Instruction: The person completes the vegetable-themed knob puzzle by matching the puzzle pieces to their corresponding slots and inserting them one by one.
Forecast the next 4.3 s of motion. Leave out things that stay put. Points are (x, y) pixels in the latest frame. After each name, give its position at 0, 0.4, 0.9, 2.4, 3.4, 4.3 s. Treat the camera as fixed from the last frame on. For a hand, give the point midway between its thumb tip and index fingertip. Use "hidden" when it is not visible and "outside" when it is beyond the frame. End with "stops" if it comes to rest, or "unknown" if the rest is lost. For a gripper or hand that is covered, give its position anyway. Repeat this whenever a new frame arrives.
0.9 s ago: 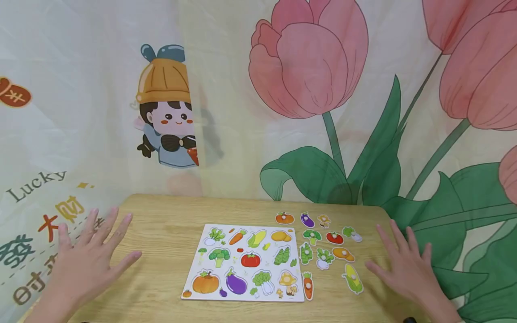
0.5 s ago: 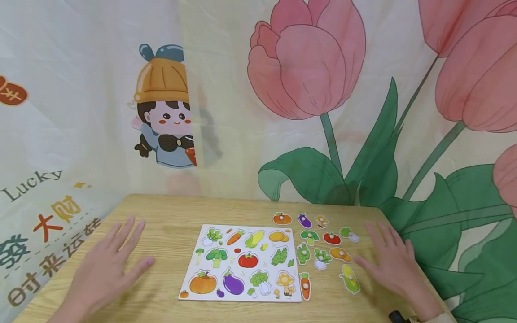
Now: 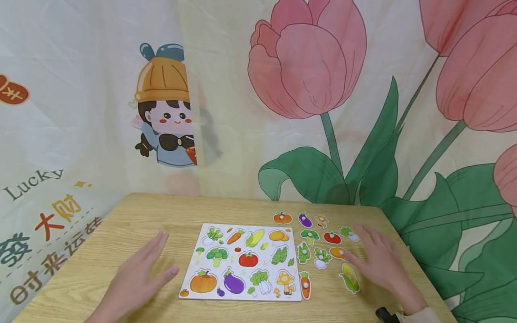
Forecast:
white radish puzzle piece: (322, 257) (322, 257) (322, 257) (322, 257) (319, 259) (307, 253)
left hand: (163, 246) (171, 253) (178, 261) (184, 274) stops
right hand: (333, 235) (323, 238) (315, 239) (307, 251) (305, 256) (296, 248)

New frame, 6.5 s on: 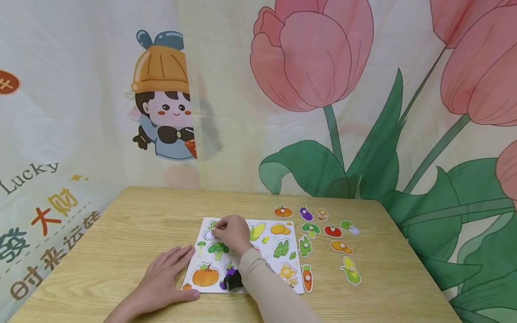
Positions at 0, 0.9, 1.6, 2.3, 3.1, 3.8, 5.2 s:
right hand: (202, 228) (200, 227) (200, 227) (201, 228) (230, 218) (282, 210) (317, 249)

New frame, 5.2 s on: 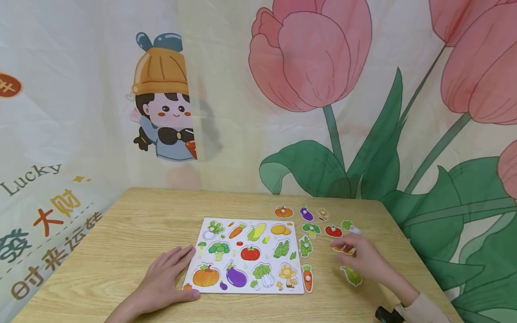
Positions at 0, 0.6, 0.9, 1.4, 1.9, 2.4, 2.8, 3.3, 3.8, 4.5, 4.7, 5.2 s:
orange carrot puzzle piece: (307, 279) (307, 279) (307, 279) (307, 279) (300, 264) (272, 247) (256, 238) (243, 232) (236, 231) stops
right hand: (317, 249) (295, 275) (292, 276) (292, 275) (285, 261) (259, 245) (244, 236) (232, 229) (225, 228) stops

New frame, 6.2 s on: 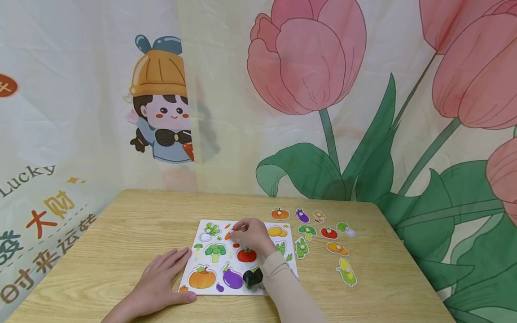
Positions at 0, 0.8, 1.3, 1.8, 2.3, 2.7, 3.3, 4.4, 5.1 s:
yellow corn puzzle piece: (347, 272) (347, 272) (347, 272) (347, 272) (347, 272) (347, 272) (347, 271) (304, 249) (268, 238)
right hand: (220, 231) (246, 221) (285, 232) (321, 252) (332, 265) (332, 267) (331, 269) (291, 247) (256, 235)

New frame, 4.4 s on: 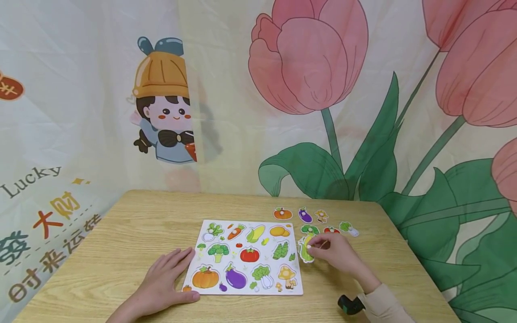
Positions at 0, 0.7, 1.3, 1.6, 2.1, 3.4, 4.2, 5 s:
yellow corn puzzle piece: (306, 249) (270, 237) (254, 234) stops
right hand: (294, 246) (258, 234) (245, 230) (242, 230) (243, 231) (243, 231) (243, 232) (252, 225)

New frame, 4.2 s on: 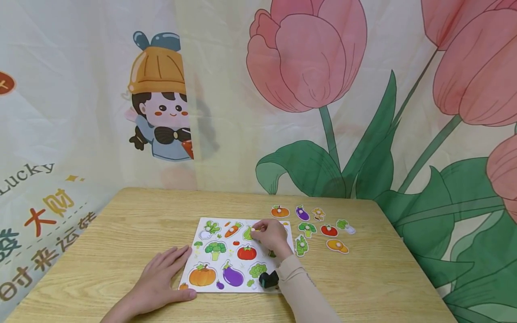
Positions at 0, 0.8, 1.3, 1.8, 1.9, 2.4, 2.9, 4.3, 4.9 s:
golden potato puzzle piece: (337, 246) (337, 246) (337, 246) (337, 246) (337, 246) (336, 244) (324, 238) (277, 228) (275, 228)
right hand: (240, 230) (249, 223) (285, 221) (315, 239) (318, 242) (321, 243) (310, 238) (264, 226) (263, 226)

